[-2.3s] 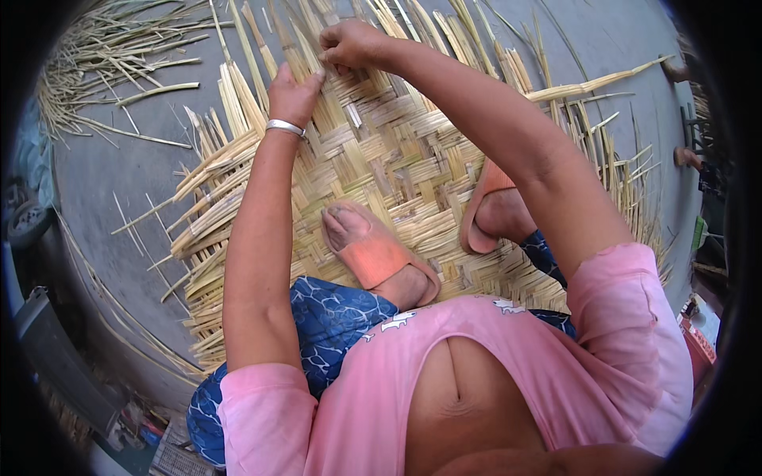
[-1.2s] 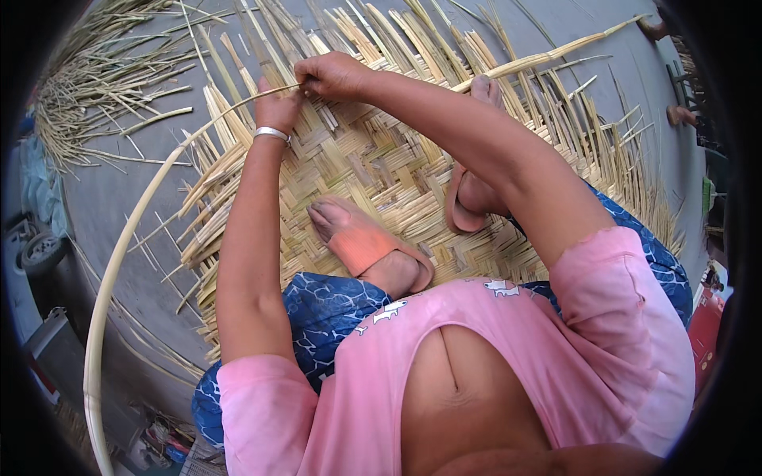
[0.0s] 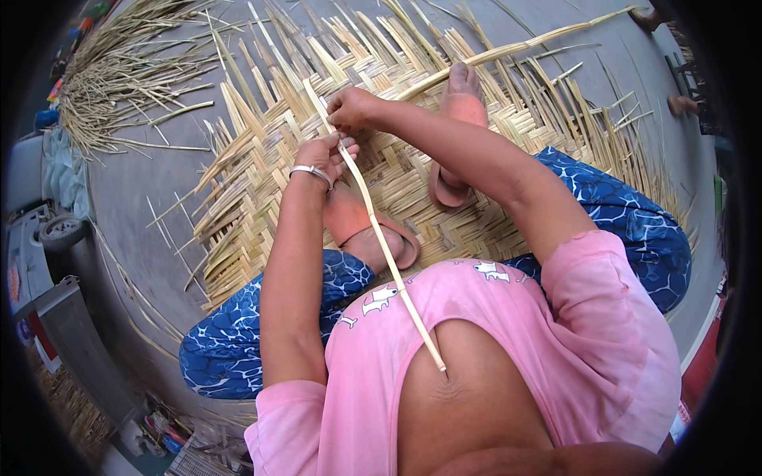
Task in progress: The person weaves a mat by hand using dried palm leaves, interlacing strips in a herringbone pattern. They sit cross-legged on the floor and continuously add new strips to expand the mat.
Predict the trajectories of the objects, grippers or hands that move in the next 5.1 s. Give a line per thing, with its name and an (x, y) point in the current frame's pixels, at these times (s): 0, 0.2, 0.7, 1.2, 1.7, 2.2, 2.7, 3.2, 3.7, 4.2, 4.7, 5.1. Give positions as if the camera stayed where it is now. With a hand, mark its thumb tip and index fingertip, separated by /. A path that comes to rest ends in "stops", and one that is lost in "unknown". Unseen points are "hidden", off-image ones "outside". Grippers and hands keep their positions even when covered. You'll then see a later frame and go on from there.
pale dried palm leaf strip: (388, 253) (387, 250) (389, 230) (383, 234) (360, 214) (370, 215) (370, 217) (371, 216) (371, 217) (371, 218) (361, 231) (360, 230)
left hand: (338, 133)/(343, 134) (341, 139)/(349, 139) (328, 138)/(337, 134) (338, 137)/(343, 135) (290, 124)/(294, 125) (313, 123)/(309, 131) (310, 122)/(307, 131) (309, 122)/(305, 130) (309, 123)/(304, 129) (313, 115)/(311, 120) (332, 131)/(332, 125) (333, 132)/(333, 126)
right hand: (328, 123)/(331, 122) (322, 128)/(328, 124) (320, 130)/(322, 123) (323, 116)/(327, 114) (327, 114)/(333, 115) (333, 120)/(338, 116) (325, 111)/(334, 108) stops

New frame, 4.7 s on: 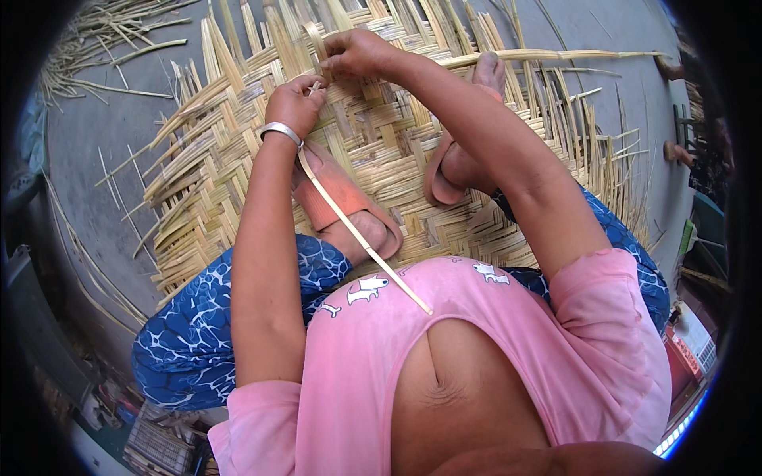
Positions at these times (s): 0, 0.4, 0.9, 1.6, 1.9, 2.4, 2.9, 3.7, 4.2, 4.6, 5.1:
pale dried palm leaf strip: (337, 211) (337, 210) (330, 218) (327, 213) (336, 196) (335, 191) (335, 192) (335, 202) (338, 200) (343, 198) (334, 186)
left hand: (322, 92)/(323, 84) (324, 93)/(324, 85) (322, 89)/(320, 84) (319, 85)/(315, 82) (319, 60)/(312, 58) (318, 57)/(315, 61) (317, 61)/(316, 63) (316, 71)/(313, 74) (314, 72)/(313, 73) (322, 71)/(312, 71) (276, 67)/(274, 68)
right hand: (324, 69)/(327, 62) (326, 67)/(325, 64) (323, 68)/(324, 62) (330, 74)/(329, 70) (328, 75)/(327, 69) (326, 72)/(324, 69) (326, 68)/(326, 66) (320, 66)/(322, 67) (328, 70)/(326, 67) (319, 44)/(318, 34) (324, 62)/(313, 44)

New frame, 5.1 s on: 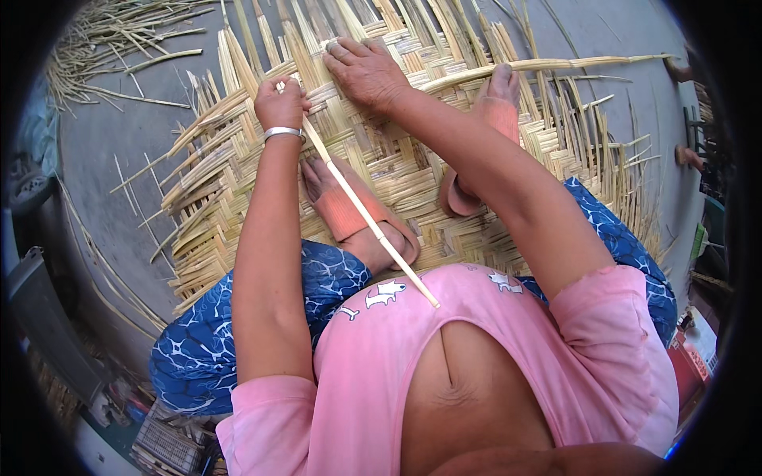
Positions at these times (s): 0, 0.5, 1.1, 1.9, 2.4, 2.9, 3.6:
pale dried palm leaf strip: (352, 195) (355, 196) (362, 188) (356, 173) (356, 168) (342, 175) (280, 184)
left hand: (294, 78)/(291, 78) (313, 88)/(289, 94) (313, 87)/(291, 92) (318, 82)/(286, 88) (302, 85)/(286, 98) (296, 100)/(287, 112) (235, 124)/(221, 126)
right hand: (342, 73)/(330, 55) (354, 120)/(339, 102) (343, 143)/(332, 134) (342, 150)/(332, 141) (377, 134)/(366, 119) (362, 188)/(361, 180) (420, 117)/(428, 102)

